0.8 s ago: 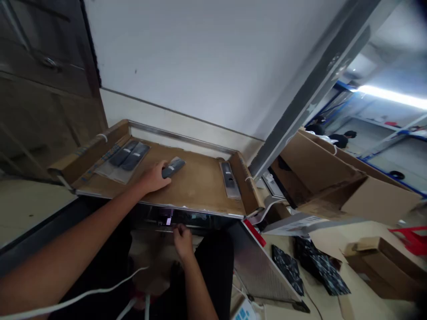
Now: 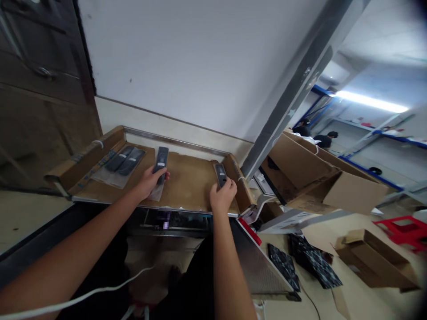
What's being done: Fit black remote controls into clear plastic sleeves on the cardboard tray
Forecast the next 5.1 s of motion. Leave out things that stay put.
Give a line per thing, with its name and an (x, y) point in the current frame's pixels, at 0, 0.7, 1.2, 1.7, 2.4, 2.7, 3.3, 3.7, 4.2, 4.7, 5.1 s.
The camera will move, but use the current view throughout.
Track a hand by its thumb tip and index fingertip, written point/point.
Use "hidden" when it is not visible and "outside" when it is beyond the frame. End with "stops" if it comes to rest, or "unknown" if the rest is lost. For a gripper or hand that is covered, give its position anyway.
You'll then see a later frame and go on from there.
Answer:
black remote control: (161, 164) (165, 166) (183, 167) (183, 167) (185, 171) (189, 172) (222, 175) (223, 173) (224, 177) stops
clear plastic sleeve: (159, 175) (162, 176) (179, 174) (180, 175) (186, 160) (180, 134) (169, 188) (168, 188) (168, 186) (167, 183) (177, 174)
black remote control: (221, 175) (169, 158) stops
clear plastic sleeve: (222, 179) (168, 160) stops
left hand: (168, 169)/(165, 170) (169, 169)/(168, 172) (182, 170)/(181, 167) (181, 145)/(180, 154) (194, 136)/(191, 143) (154, 87)/(165, 99) (165, 163)/(165, 170) (163, 163)/(163, 170) (162, 161)/(165, 164) (157, 160)/(160, 163) (159, 164)/(159, 162)
right hand: (218, 187)/(225, 181) (183, 175)/(181, 179) (174, 184)/(174, 178) (175, 184)/(178, 181) (175, 181)/(179, 180) (181, 180)/(185, 177) (223, 182)/(223, 175) (223, 179)/(220, 179) (185, 182)/(183, 187) (175, 189)/(176, 192) (194, 179)/(194, 180)

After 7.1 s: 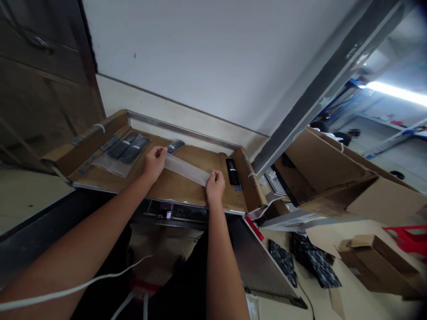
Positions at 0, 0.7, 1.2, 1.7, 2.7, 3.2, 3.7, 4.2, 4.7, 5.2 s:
clear plastic sleeve: (187, 170) (190, 172) (190, 172) (208, 166) (205, 165) stops
black remote control: (173, 148) (173, 148) (173, 148) (173, 148) (174, 154) (174, 154) (175, 154) (182, 166) (186, 172) (193, 167)
clear plastic sleeve: (170, 150) (170, 150) (170, 150) (170, 150) (174, 159) (174, 159) (176, 159) (185, 170) (190, 175) (195, 174)
left hand: (166, 150)/(166, 151) (168, 152)/(165, 151) (166, 150)/(164, 153) (167, 152)/(167, 154) (176, 165)/(174, 168) (173, 172)/(176, 170) (179, 169)/(181, 170) (200, 183)/(202, 186) (207, 184)/(208, 187) (173, 151)/(173, 155)
right hand: (214, 173)/(211, 173) (217, 173)/(215, 174) (219, 174)/(216, 174) (222, 176)/(221, 175) (220, 176)/(217, 177) (220, 176)/(217, 177) (206, 172)/(202, 181) (198, 173)/(196, 176) (196, 180)/(196, 179) (197, 181)/(196, 176)

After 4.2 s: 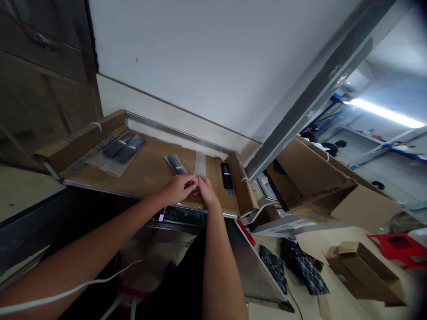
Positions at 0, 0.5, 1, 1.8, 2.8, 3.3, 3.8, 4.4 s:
black remote control: (178, 168) (182, 174) (189, 169) (182, 170) stops
clear plastic sleeve: (181, 172) (185, 177) (190, 176) (185, 175) stops
left hand: (195, 185)/(197, 188) (202, 186)/(203, 189) (170, 152)/(169, 157) (168, 153)/(170, 162) (168, 155)/(169, 167) (164, 155)/(166, 166) (167, 155)/(168, 166) (169, 156)/(168, 165)
right hand: (194, 175)/(191, 179) (191, 183)/(191, 181) (192, 183)/(191, 178) (194, 182)/(192, 176) (189, 184)/(192, 177) (189, 181)/(190, 177) (188, 189)/(189, 186) (188, 188)/(189, 186)

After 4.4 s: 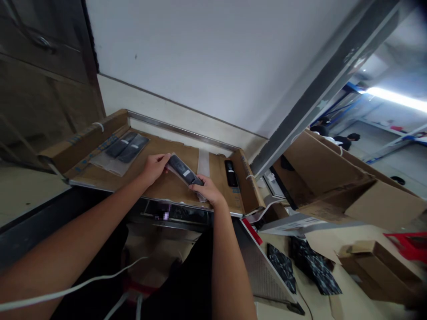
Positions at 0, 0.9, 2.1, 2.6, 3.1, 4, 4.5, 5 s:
black remote control: (185, 172) (191, 168) (203, 171) (202, 171) (211, 169) stops
clear plastic sleeve: (187, 176) (192, 171) (200, 156) (193, 147) (173, 153) (168, 176) stops
left hand: (171, 155)/(171, 163) (180, 146)/(178, 153) (216, 126)/(199, 134) (186, 129)/(181, 135) (148, 124)/(152, 135) (158, 145)/(160, 156) (155, 145)/(158, 156) unknown
right hand: (191, 187)/(192, 184) (192, 185)/(194, 180) (197, 183)/(200, 182) (198, 184)/(200, 183) (204, 180)/(208, 180) stops

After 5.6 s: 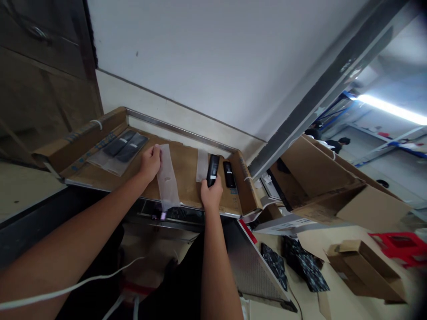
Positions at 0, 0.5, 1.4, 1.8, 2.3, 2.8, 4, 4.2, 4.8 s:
black remote control: (213, 171) (222, 169) (221, 170) stops
clear plastic sleeve: (167, 177) (165, 178) (166, 178) (166, 175) (172, 167) (175, 171) (202, 167) stops
left hand: (157, 145)/(159, 157) (159, 147)/(161, 158) (161, 147)/(161, 158) (158, 146)/(160, 155) (155, 147)/(159, 149) (166, 148)/(164, 156) unknown
right hand: (206, 179)/(213, 174) (218, 176)/(226, 166) (222, 173)/(221, 172) (208, 173)/(204, 172) (193, 177)/(193, 176) (205, 176)/(209, 175) (214, 179)/(219, 179) (210, 178)/(217, 177) (213, 180)/(223, 177)

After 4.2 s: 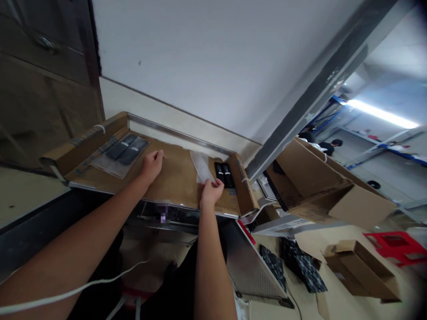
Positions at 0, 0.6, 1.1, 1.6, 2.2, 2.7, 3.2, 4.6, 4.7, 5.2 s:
clear plastic sleeve: (202, 169) (203, 169) (206, 171) (217, 175) stops
black remote control: (133, 150) (133, 150) (137, 149) (157, 169) (190, 171) (202, 167) (203, 172) (213, 172) (218, 175) (219, 161)
clear plastic sleeve: (128, 157) (128, 157) (131, 157) (149, 177) (191, 179) (199, 173) (207, 165) (166, 179) stops
left hand: (161, 151)/(164, 159) (162, 153)/(165, 160) (153, 157)/(150, 147) (166, 172)/(162, 168) (189, 146)/(186, 158) (209, 143)/(205, 154) (218, 146)/(212, 158) (158, 157)/(155, 159) (160, 156)/(157, 158) (160, 154)/(158, 158)
right hand: (209, 180)/(216, 179) (212, 182)/(222, 178) (214, 182)/(214, 180) (199, 176)/(197, 181) (192, 180)/(191, 180) (187, 180)/(193, 173) (188, 180)/(193, 177) (205, 178)/(208, 176) (207, 177)/(212, 177) (214, 167)/(220, 165)

